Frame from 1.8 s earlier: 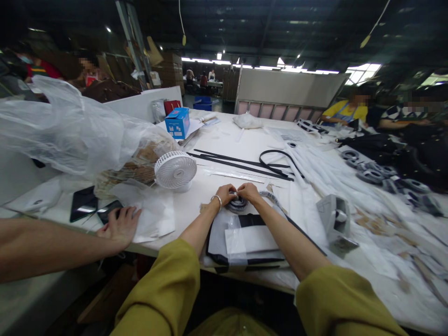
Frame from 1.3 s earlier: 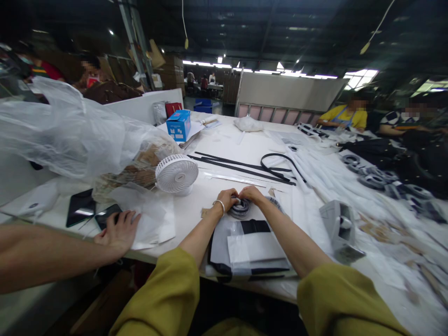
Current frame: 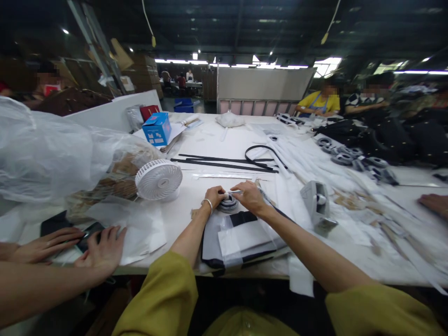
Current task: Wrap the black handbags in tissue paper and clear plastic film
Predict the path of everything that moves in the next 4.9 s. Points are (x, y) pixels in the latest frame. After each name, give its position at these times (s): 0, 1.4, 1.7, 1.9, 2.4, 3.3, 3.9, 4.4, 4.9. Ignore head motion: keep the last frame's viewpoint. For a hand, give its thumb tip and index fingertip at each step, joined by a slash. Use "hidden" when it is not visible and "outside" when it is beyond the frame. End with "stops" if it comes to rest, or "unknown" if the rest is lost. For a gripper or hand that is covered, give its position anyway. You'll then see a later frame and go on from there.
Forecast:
right hand: (234, 193)/(232, 192) (328, 227)/(331, 231) (344, 227)/(345, 231) (273, 196)/(271, 195) (226, 192)/(228, 185) (220, 192)/(223, 190) (226, 195)/(225, 190) (224, 196)/(224, 198) (224, 198)/(223, 194)

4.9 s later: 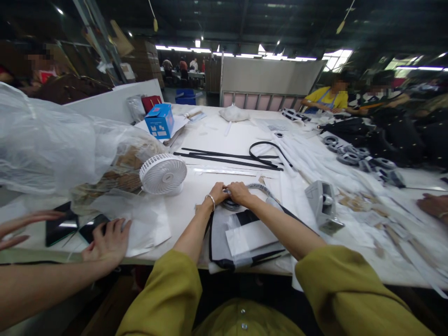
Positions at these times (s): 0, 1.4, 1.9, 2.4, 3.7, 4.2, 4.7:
black handbag wrapped in tissue: (246, 233) (249, 228) (251, 227) (255, 228) (258, 226) stops
coiled wrapped strap: (230, 202) (238, 193) stops
right hand: (229, 194)/(228, 189) (257, 249)/(257, 219) (296, 249)/(292, 227) (313, 238)/(306, 233) (309, 237)/(301, 242) (308, 220)/(303, 231) (309, 227)/(307, 226)

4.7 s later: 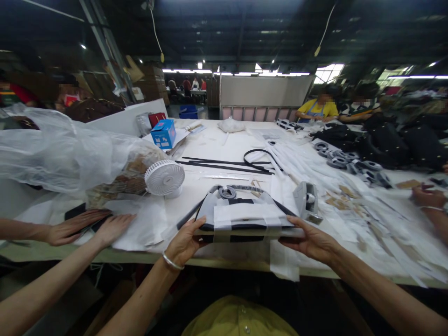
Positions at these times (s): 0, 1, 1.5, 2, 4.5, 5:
black handbag wrapped in tissue: (245, 217) (224, 141) (218, 148) (219, 145) (218, 149) (218, 149)
coiled wrapped strap: (227, 193) (219, 135) (214, 141) stops
left hand: (206, 218)/(205, 219) (200, 141)/(199, 143) unknown
right hand: (286, 218)/(286, 218) (246, 144)/(247, 143) (233, 149)/(234, 149) (237, 143)/(239, 145) unknown

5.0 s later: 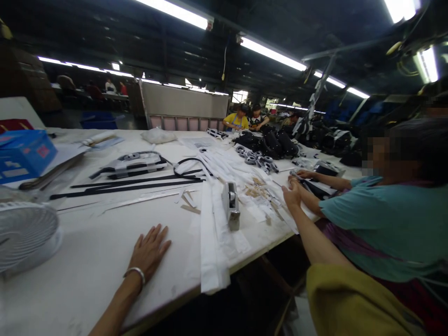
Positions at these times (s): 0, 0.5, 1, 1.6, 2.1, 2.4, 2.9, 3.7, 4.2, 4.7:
left hand: (165, 242)/(165, 228) (199, 252)/(191, 232) (218, 245)/(202, 226) (224, 246)/(209, 225) (218, 239)/(207, 221) (190, 222)/(194, 216) (196, 212)/(195, 212) (187, 201)/(177, 196) (197, 203)/(187, 196) (195, 198)/(184, 191)
right hand: (281, 187)/(289, 183) (256, 206)/(257, 200) (231, 223)/(240, 209) (232, 222)/(240, 210) (234, 220)/(242, 211) (235, 224)/(238, 214) (197, 255)/(188, 244) stops

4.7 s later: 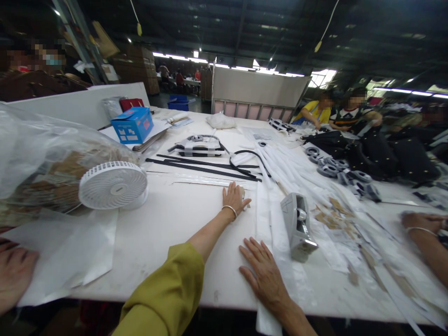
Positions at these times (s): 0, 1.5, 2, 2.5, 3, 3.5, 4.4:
bunch of tan backing paper strips: (242, 194) hidden (241, 185) (239, 192) (236, 195) (238, 197) (245, 192)
left hand: (249, 198)/(238, 186) (247, 210)/(240, 187) (245, 200)/(240, 188) (244, 206)/(237, 191) (239, 212)/(235, 199) (233, 211)/(232, 209) (247, 202)/(242, 190)

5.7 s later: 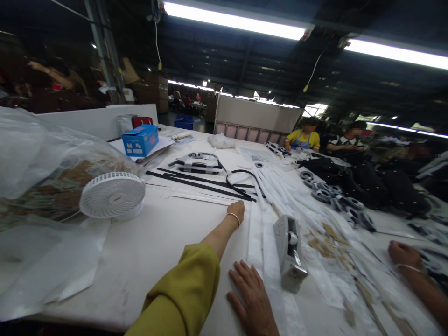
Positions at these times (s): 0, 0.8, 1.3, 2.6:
left hand: (245, 213)/(242, 206) (240, 214)/(235, 206) (242, 213)/(238, 205) (246, 223)/(240, 209)
right hand: (231, 293)/(228, 272) (233, 293)/(230, 272) (232, 293)/(229, 272) (233, 304)/(232, 276)

